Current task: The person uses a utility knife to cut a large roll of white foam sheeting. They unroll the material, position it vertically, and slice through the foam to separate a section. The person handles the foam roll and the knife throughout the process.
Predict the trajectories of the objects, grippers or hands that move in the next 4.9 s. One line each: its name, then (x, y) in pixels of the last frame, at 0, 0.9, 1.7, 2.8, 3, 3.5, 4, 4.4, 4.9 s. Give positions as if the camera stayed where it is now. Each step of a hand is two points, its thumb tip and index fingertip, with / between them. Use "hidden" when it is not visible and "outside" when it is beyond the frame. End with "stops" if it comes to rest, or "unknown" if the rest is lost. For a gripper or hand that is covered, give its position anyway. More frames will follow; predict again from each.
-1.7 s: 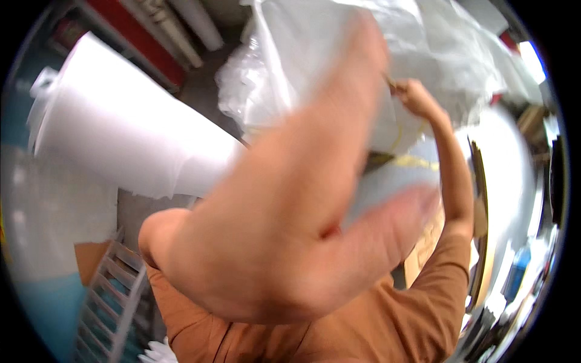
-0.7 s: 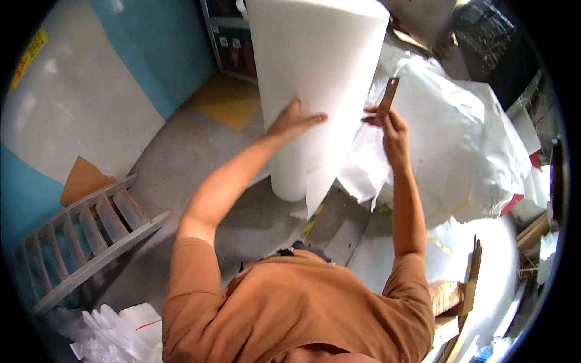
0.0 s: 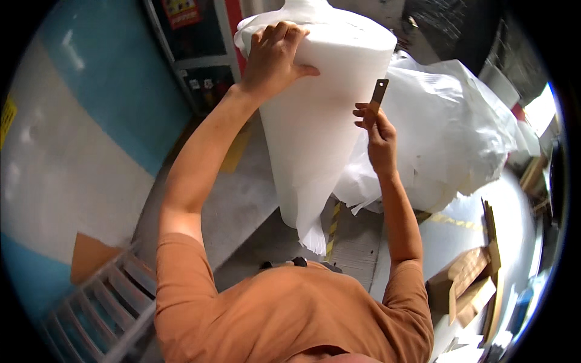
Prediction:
large white foam roll: (313, 118) (308, 118) (312, 121) (308, 124) (311, 123) (318, 129) (314, 116) (309, 121) (319, 118)
utility knife blade: (376, 101) (351, 84) (336, 52) (331, 66) (329, 91) (309, 182) (328, 59) (330, 49) (315, 117)
left hand: (316, 70)/(310, 31) (311, 68)/(312, 38) (326, 75)/(329, 53) (313, 65)/(314, 48) (313, 66)/(313, 47) (312, 63)/(317, 48) (319, 74)/(320, 46) (323, 75)/(325, 46) (312, 75)/(316, 45)
right hand: (367, 113)/(358, 106) (346, 107)/(349, 94) (333, 89)/(340, 57) (328, 103)/(331, 67) (325, 124)/(328, 92) (309, 205)/(312, 184) (326, 98)/(332, 65) (329, 85)/(331, 56) (315, 143)/(319, 116)

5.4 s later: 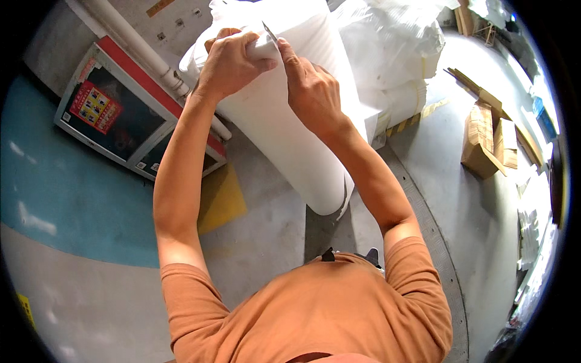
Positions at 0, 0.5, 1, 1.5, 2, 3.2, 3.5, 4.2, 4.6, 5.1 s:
large white foam roll: (286, 104) (288, 107) (281, 109) (281, 109) (288, 109) (295, 117) (294, 117) (299, 116) (299, 118) (296, 120)
utility knife blade: (273, 36) (311, 125) (287, 93) (274, 77) (309, 133) (287, 89) (320, 154) (288, 97) (315, 152) (296, 122)
left hand: (273, 63)/(255, 38) (270, 77)/(253, 49) (268, 62)/(246, 42) (276, 78)/(260, 62) (268, 68)/(257, 54) (272, 87)/(254, 83) (272, 96)/(269, 85) (275, 107)/(267, 88) (274, 117)/(272, 102) (272, 115)/(267, 103)
right hand: (294, 72)/(287, 38) (326, 150)/(320, 126) (305, 124)/(301, 96) (289, 110)/(285, 78) (322, 158)/(316, 134) (303, 120)/(295, 95) (331, 178)/(327, 158) (302, 126)/(298, 101) (326, 175)/(321, 156) (311, 149)/(306, 126)

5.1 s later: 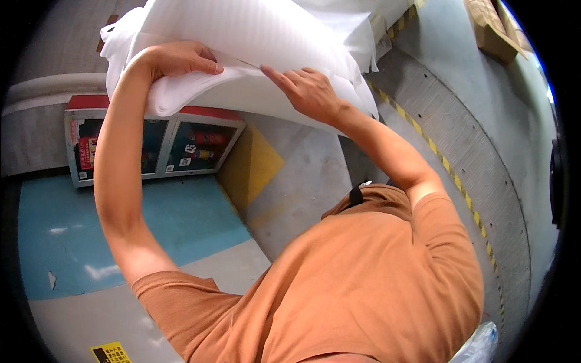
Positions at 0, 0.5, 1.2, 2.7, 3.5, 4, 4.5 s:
large white foam roll: (254, 64) (253, 65) (255, 61) (268, 63) (272, 66) (274, 62) (274, 60)
utility knife blade: (253, 66) (234, 54) (258, 63) (278, 57) (341, 96) (284, 64) (306, 77)
left hand: (221, 73)/(219, 64) (227, 76)/(224, 62) (244, 95)/(234, 72) (256, 73)/(254, 60) (274, 85)/(265, 67) (260, 84)/(258, 70) (264, 81)/(260, 67)
right hand: (287, 84)/(264, 65) (267, 73)/(243, 54) (289, 81)/(268, 62) (303, 74)/(284, 57) (362, 112)/(347, 97) (308, 86)/(294, 69) (328, 96)/(314, 79)

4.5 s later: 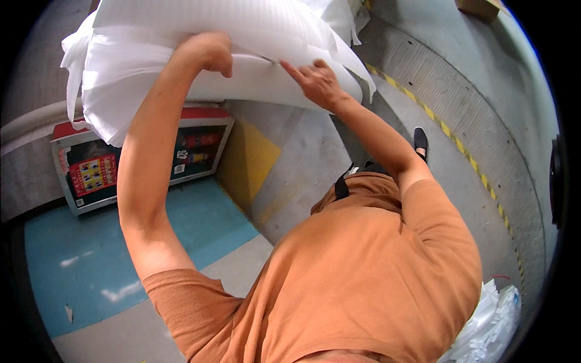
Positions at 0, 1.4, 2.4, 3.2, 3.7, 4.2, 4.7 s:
large white foam roll: (231, 50) (303, 92) (310, 86) (295, 79) (297, 84) (303, 88) (299, 88)
utility knife blade: (273, 61) (265, 66) (329, 88) (262, 58) (247, 59) (300, 81) (276, 82)
left hand: (224, 75)/(219, 61) (234, 81)/(219, 69) (234, 78)/(217, 64) (224, 71)/(208, 62) (224, 60)/(208, 58) (244, 88)/(219, 76) (238, 94)/(216, 82)
right hand: (302, 76)/(282, 62) (281, 66)/(268, 62) (344, 94)/(334, 88) (279, 65)/(267, 53) (267, 61)/(245, 52) (322, 82)/(306, 75) (299, 84)/(286, 78)

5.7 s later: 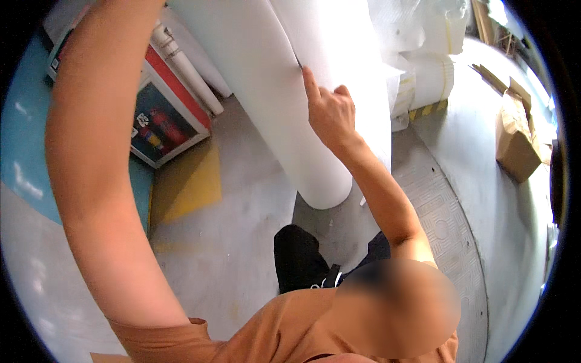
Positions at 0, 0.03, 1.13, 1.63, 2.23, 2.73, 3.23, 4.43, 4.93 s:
large white foam roll: (300, 77) (301, 79) (305, 65) (303, 75) (311, 77) (309, 81) (308, 85) (318, 99) (322, 100)
utility knife blade: (301, 67) (306, 78) outside (290, 51) (279, 8) (312, 96) (288, 27) (301, 63) (296, 50)
left hand: outside outside (236, 9)/outside (237, 16)/outside (245, 19)/outside (252, 27)/(243, 6) (262, 35)/(246, 11) (279, 69)/(270, 47) (278, 73)/(267, 49)
right hand: (318, 97)/(308, 71) (321, 108)/(312, 83) (293, 34)/(285, 6) (310, 87)/(303, 61) (296, 46)/(290, 17) (326, 119)/(318, 95) (303, 63)/(299, 36) (317, 93)/(312, 71) (304, 79)/(301, 55)

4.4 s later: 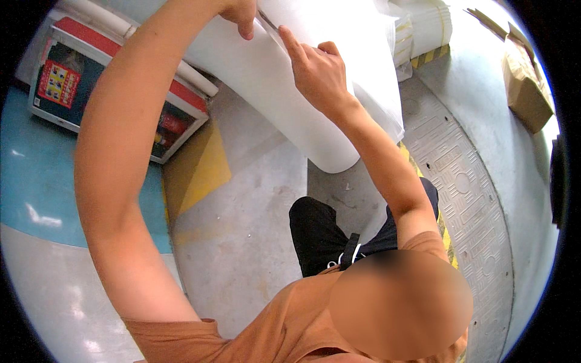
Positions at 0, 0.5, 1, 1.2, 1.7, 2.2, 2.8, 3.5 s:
large white foam roll: (300, 59) (305, 59) (303, 64) (302, 62) (293, 61) (293, 63) (285, 63) (296, 65)
utility knife blade: (271, 23) (261, 10) (314, 87) (298, 75) (274, 44) (285, 24) (285, 19) (285, 54)
left hand: (245, 36)/(229, 15) (246, 40)/(227, 19) (253, 42)/(224, 26) (262, 33)/(233, 22) (242, 21)/(234, 20) (256, 15)/(245, 11) (239, 29)/(231, 27) (237, 50)/(237, 43)
right hand: (300, 52)/(285, 28) (280, 40)/(267, 14) (334, 112)/(323, 91) (322, 102)/(312, 79) (302, 75)/(294, 49) (304, 57)/(294, 27) (302, 49)/(294, 22) (307, 80)/(297, 57)

